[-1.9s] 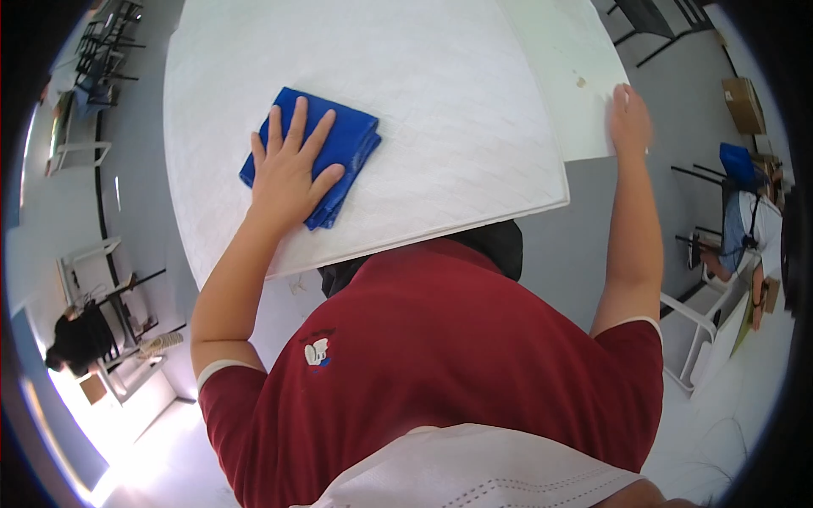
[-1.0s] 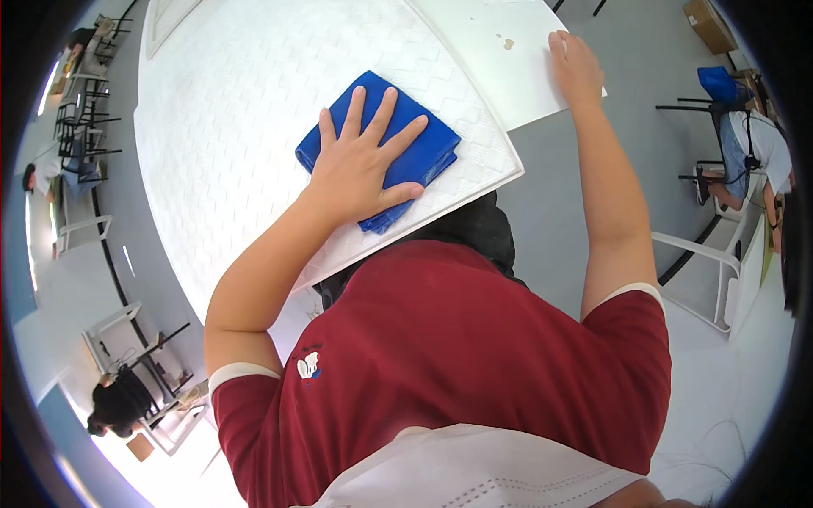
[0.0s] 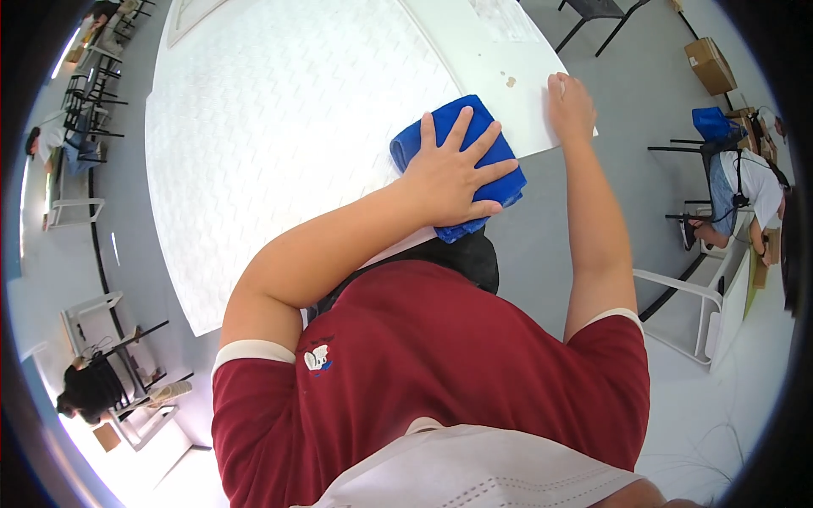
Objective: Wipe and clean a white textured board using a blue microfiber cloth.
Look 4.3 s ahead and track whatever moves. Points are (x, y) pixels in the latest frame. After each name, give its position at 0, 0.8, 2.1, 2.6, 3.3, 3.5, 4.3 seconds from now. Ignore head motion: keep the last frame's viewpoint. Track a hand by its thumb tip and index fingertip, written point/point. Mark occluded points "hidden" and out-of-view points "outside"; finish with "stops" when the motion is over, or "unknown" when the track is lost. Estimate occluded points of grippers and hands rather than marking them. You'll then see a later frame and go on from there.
blue microfiber cloth: (459, 165) (401, 101) (257, 129) (236, 192) (202, 294) (192, 239) (178, 152)
left hand: (497, 206)/(512, 163) (441, 102)/(436, 63) (274, 116)/(261, 92) (245, 184)/(235, 159) (201, 282)/(185, 266) (195, 225)/(181, 209) (183, 137)/(172, 129)

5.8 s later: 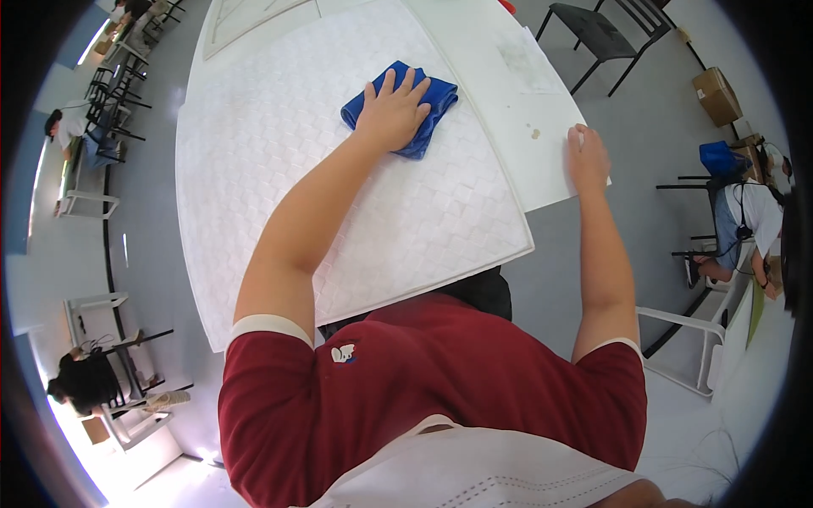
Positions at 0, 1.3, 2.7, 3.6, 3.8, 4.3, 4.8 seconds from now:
blue microfiber cloth: (400, 108) (366, 146) (286, 273) (405, 217) (405, 217) (392, 222) (372, 230)
left hand: (425, 105)/(424, 79) (384, 139)/(381, 110) (303, 276)/(298, 239) (428, 231)/(440, 192) (426, 226)/(437, 188) (283, 240)/(268, 191) (223, 290)/(198, 280)
right hand: (572, 130)/(578, 125) (577, 128)/(582, 124) (578, 128)/(585, 125) (571, 130)/(578, 127) (570, 129)/(578, 126) (392, 246)/(384, 185) (367, 266)/(344, 234)

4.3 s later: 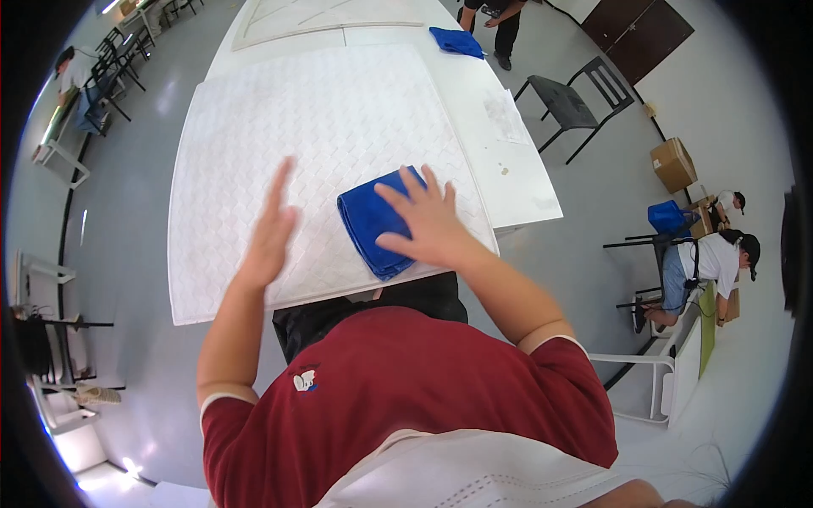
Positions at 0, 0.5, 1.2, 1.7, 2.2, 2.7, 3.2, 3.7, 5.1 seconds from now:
blue microfiber cloth: (384, 221) (361, 228) (462, 218) (438, 209) (373, 216) (392, 202) (439, 172) (441, 150) (380, 138)
left hand: (295, 206)/(287, 164) (194, 267)/(171, 250) stops
right hand: (380, 242)/(382, 189) (350, 262)/(335, 228) (441, 235)/(449, 198) (424, 221)/(427, 188) (345, 256)/(339, 211) (373, 217)/(367, 188) (411, 182)/(421, 148) (424, 146)/(430, 127) (344, 151)/(353, 119)

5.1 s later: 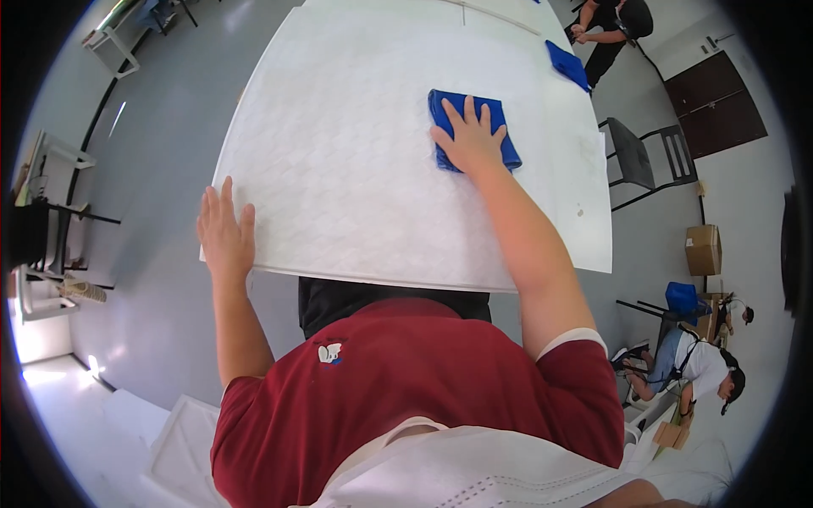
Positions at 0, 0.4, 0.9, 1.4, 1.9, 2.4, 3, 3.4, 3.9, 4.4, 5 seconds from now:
blue microfiber cloth: (471, 131) (480, 134) (381, 192) (379, 225) (385, 206) (286, 195) (228, 213) (286, 222) (294, 219) (418, 213) (425, 217)
left hand: (247, 207)/(226, 181) (247, 199)/(226, 173) (240, 199)/(218, 173) (237, 197)/(212, 169) (422, 230)/(428, 175) (295, 203)/(308, 164) (229, 200)/(232, 172) (297, 226)/(312, 189) (322, 232)/(320, 183) (430, 220)/(461, 193) (448, 245)/(475, 212)
right hand: (432, 130)/(449, 102) (448, 118)/(457, 96) (360, 170)/(364, 126) (390, 187)/(390, 148) (594, 205)/(600, 185) (605, 221)/(604, 217) (606, 224)/(606, 218) (604, 224)/(602, 217) (602, 224)/(597, 218) (599, 224)/(592, 219) (598, 225)/(590, 220)

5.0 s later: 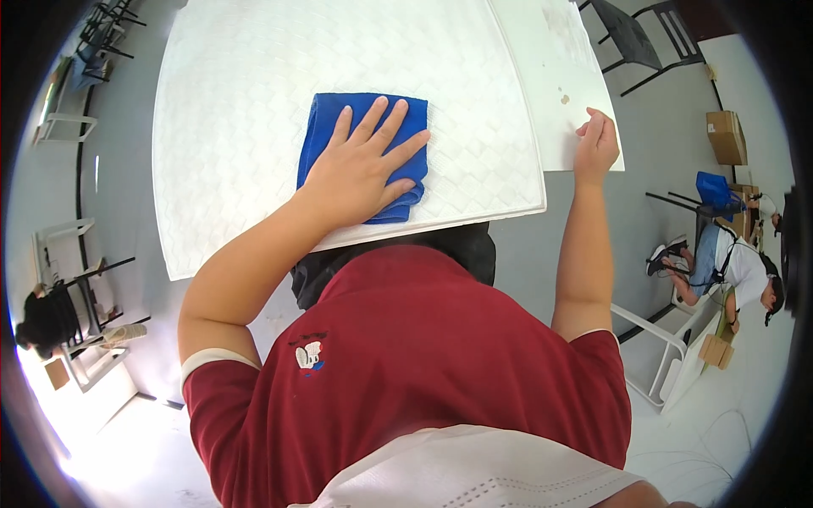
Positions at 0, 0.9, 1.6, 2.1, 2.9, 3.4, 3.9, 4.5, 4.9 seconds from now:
blue microfiber cloth: (365, 156) (250, 115) (176, 140) (178, 137) (174, 142) (160, 194) (157, 228) stops
white textured board: (340, 102) (340, 102) (332, 79) (334, 75) (313, 83) (287, 104) (275, 118) (266, 89) (268, 86)
left hand: (404, 179)/(423, 132) (274, 120)/(280, 84) (169, 124)/(157, 117) (169, 121)/(157, 116) (166, 126)/(158, 121) (152, 173)/(150, 169) (146, 206)/(149, 202) (144, 211)/(161, 196) (145, 210)/(160, 187)
right hand: (598, 114)/(587, 110) (596, 115)/(588, 110) (608, 123)/(596, 117) (523, 216)/(504, 229) (476, 201)/(460, 218) (462, 202)/(441, 224) (456, 182)/(437, 206) (475, 73)/(466, 105) (485, 40)/(480, 68)

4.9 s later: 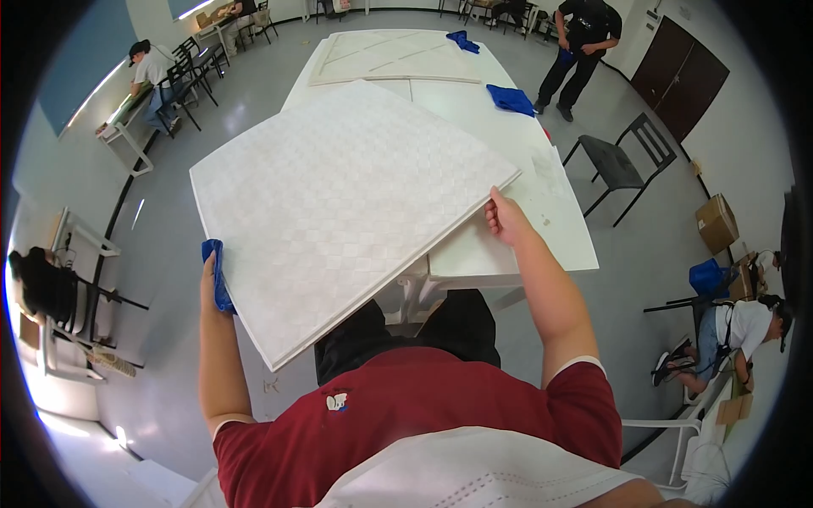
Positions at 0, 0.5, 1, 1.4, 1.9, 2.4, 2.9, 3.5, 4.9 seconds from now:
blue microfiber cloth: (217, 273) (199, 288) (234, 295) (336, 323) (377, 340) (226, 313) (224, 319) (193, 323) (240, 282)
white textured board: (343, 197) (320, 209) (339, 203) (374, 202) (380, 199) (375, 211) (367, 209) (365, 224) (365, 224)
left hand: (217, 248)/(233, 239) (193, 262)/(208, 248) (217, 258)/(237, 244) (332, 298)/(333, 279) (381, 341)/(384, 310) (211, 290)/(219, 281) (217, 300)/(215, 292) (172, 314)/(170, 312) (262, 281)/(249, 256)
right hand: (492, 185)/(488, 206) (470, 175)/(472, 192) (473, 168)/(466, 174) (485, 295)/(476, 280) (509, 301)/(480, 315) (505, 305)/(482, 321) (492, 307)/(474, 322) (479, 330)/(474, 346) (575, 234)/(575, 230)

